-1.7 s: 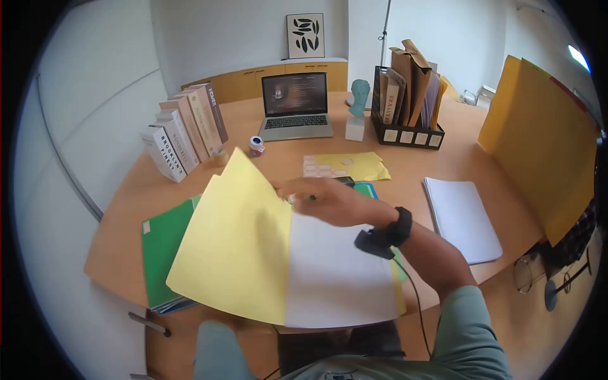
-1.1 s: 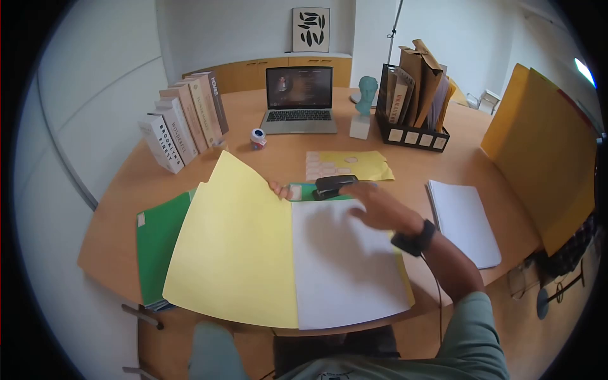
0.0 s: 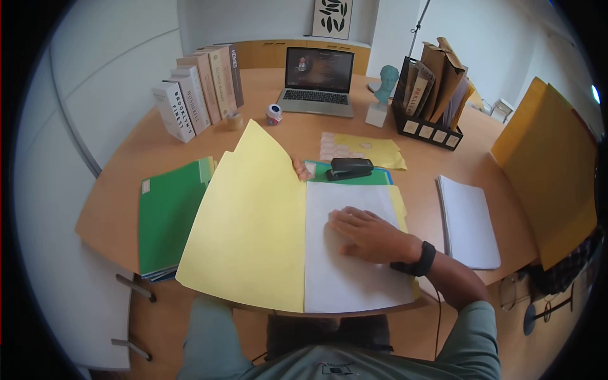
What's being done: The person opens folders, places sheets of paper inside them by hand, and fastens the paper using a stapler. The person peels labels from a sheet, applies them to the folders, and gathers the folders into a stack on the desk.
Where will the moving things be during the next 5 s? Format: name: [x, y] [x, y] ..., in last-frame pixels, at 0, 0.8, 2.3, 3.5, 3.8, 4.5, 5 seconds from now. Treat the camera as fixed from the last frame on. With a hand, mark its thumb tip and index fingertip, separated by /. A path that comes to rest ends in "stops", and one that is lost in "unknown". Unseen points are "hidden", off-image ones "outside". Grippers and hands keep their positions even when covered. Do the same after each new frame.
yellow folder: [296, 239] [298, 242] [298, 235] [304, 231] [308, 231] [351, 230] [346, 237]
black stapler: [350, 169] [350, 169] [345, 173] [355, 166] [385, 158] [420, 178] [419, 174]
left hand: [300, 154]/[309, 155] [303, 149]/[311, 152] [300, 149]/[309, 154] [301, 156]/[310, 163] [301, 158]/[311, 165] [300, 163]/[293, 153] [298, 177]/[291, 168]

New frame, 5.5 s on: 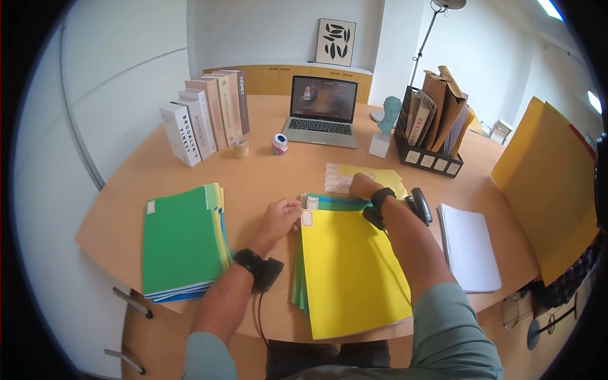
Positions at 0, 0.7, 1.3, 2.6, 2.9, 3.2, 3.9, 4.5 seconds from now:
yellow folder: [353, 271] [353, 275] [369, 270] [186, 241] stops
green folder: [337, 206] [337, 206] [337, 206] [337, 206] [360, 263] [364, 258] [312, 257] [309, 260]
left hand: [301, 210]/[302, 207] [304, 199]/[303, 198] [345, 223]/[346, 229] [268, 183]/[269, 182] [324, 208]/[327, 201] [323, 217]/[327, 200] [295, 189]/[307, 182] [281, 191]/[296, 186]
right hand: [353, 197]/[358, 191] [308, 212]/[311, 198] [368, 164]/[369, 166] [412, 219]/[407, 221] [416, 219]/[408, 218] [415, 212]/[406, 212] [364, 188]/[337, 191] [484, 248]/[492, 246]

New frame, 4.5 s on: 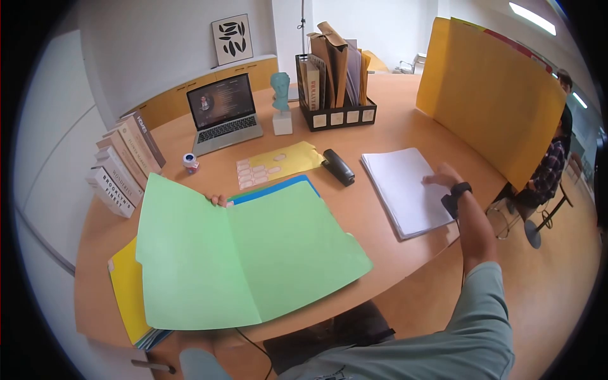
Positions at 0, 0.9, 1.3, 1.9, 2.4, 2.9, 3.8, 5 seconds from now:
black stapler: [338, 167] [338, 167] [338, 167] [338, 167] [338, 167] [338, 167] [333, 167] [252, 191]
green folder: [242, 261] [239, 262] [228, 265] [225, 263] [221, 267] [223, 267] [228, 265] [231, 263]
white paper sheet: [407, 190] [356, 151] [283, 214] [287, 243] [279, 249] [279, 250] [287, 251] [287, 251]
left hand: [195, 208]/[206, 198] [199, 203]/[209, 200] [192, 206]/[202, 203] [190, 202]/[199, 200] [197, 200]/[208, 199] [198, 198]/[208, 197] [197, 195]/[206, 195] [203, 197]/[211, 199]
right hand: [427, 181]/[437, 175] [401, 119]/[389, 110] [312, 185]/[308, 182] [311, 208]/[314, 211] [310, 219]/[320, 224] [307, 215]/[319, 221] [324, 169]/[331, 162] [258, 193]/[245, 195]

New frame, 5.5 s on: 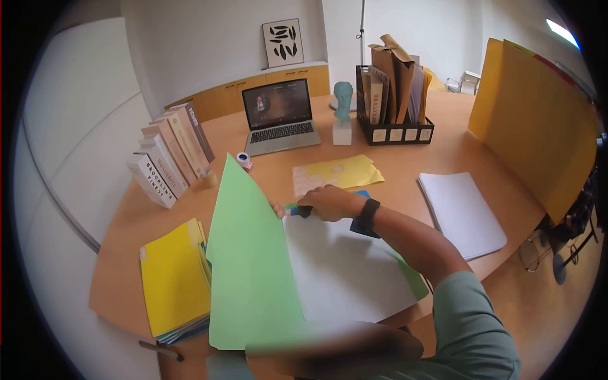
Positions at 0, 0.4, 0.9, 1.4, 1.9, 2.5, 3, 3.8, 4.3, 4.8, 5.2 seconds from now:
black stapler: [311, 207] [309, 208] [317, 198] [380, 181] [387, 185] [396, 189] stops
green folder: [289, 271] [290, 268] [289, 271] [288, 269] [340, 256] [331, 261] [331, 261] [331, 259] [323, 258] [329, 232] [172, 250]
left hand: [262, 201]/[270, 205] [262, 199]/[270, 203] [263, 201]/[271, 205] [269, 202]/[276, 207] [274, 210]/[268, 209] [270, 214]/[272, 212] [272, 217]/[276, 212] [273, 215]/[277, 215] [281, 216]/[283, 222] [283, 214]/[286, 217] [137, 255]/[141, 258]
right hand: [320, 210]/[306, 209] [317, 215]/[303, 211] [324, 200]/[312, 192] [384, 185]/[382, 180] [359, 163]/[365, 160] [312, 191]/[321, 185] [316, 189]/[323, 184] [279, 204]/[280, 203] [281, 196]/[279, 191] [343, 132]/[338, 137] [391, 178]/[385, 182]

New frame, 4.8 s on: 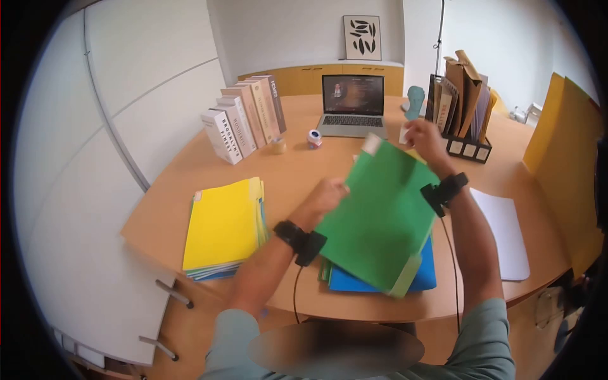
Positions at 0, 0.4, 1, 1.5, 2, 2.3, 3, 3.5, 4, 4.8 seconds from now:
green folder: [380, 214] [242, 199] [236, 216] stops
blue folder: [380, 271] [380, 271] [380, 271] [390, 239] [388, 231] [337, 234] [335, 242] [335, 241] stops
white paper sheet: hidden [499, 234] [499, 234] [499, 234] [499, 234] [499, 234] [492, 235] [495, 231] [506, 194] [392, 244]
left hand: [345, 188]/[346, 192] [193, 196]/[196, 200] [195, 197]/[196, 203] [347, 171]/[355, 173] [350, 176]/[355, 174] [341, 167]/[352, 165] [337, 173]/[347, 173] [337, 173]/[347, 172] [337, 175]/[347, 175] [341, 172]/[350, 172]
right hand: [411, 130]/[406, 133] [443, 180]/[438, 183] [437, 201]/[432, 203] [442, 199]/[435, 200] [427, 167]/[415, 174] [385, 158]/[371, 162] [507, 212]/[513, 204] [513, 221]/[519, 219] [533, 172]/[532, 178] [423, 206]/[429, 210]

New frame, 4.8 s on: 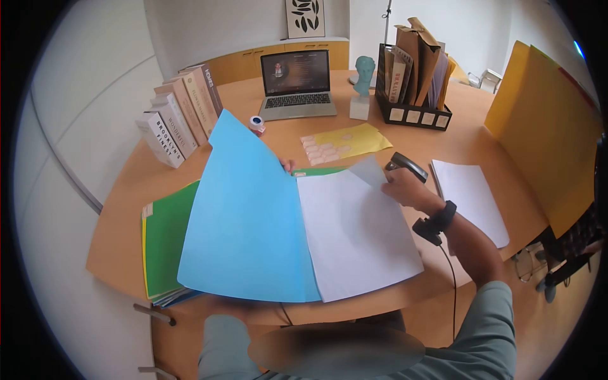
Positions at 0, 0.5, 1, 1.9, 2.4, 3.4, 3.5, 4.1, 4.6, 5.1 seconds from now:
black stapler: [408, 168] [408, 168] [408, 168] [408, 168] [408, 168] [368, 152] [363, 144] [341, 158] [341, 168] [339, 176]
left hand: [287, 160]/[297, 159] [288, 156]/[299, 156] [288, 159]/[297, 159] [287, 158]/[297, 158] [291, 156]/[299, 157] [296, 154]/[304, 156] [296, 155]/[304, 156] [301, 153]/[307, 156] [300, 155]/[306, 157] [301, 159]/[308, 161]
right hand: [386, 186]/[393, 189] [381, 190]/[388, 195] [380, 192]/[386, 195] [381, 193]/[385, 189] [383, 191]/[389, 188] [378, 154]/[372, 145] [374, 149]/[368, 140] [349, 159]/[341, 151] [352, 172]/[340, 168] [347, 181]/[341, 176]

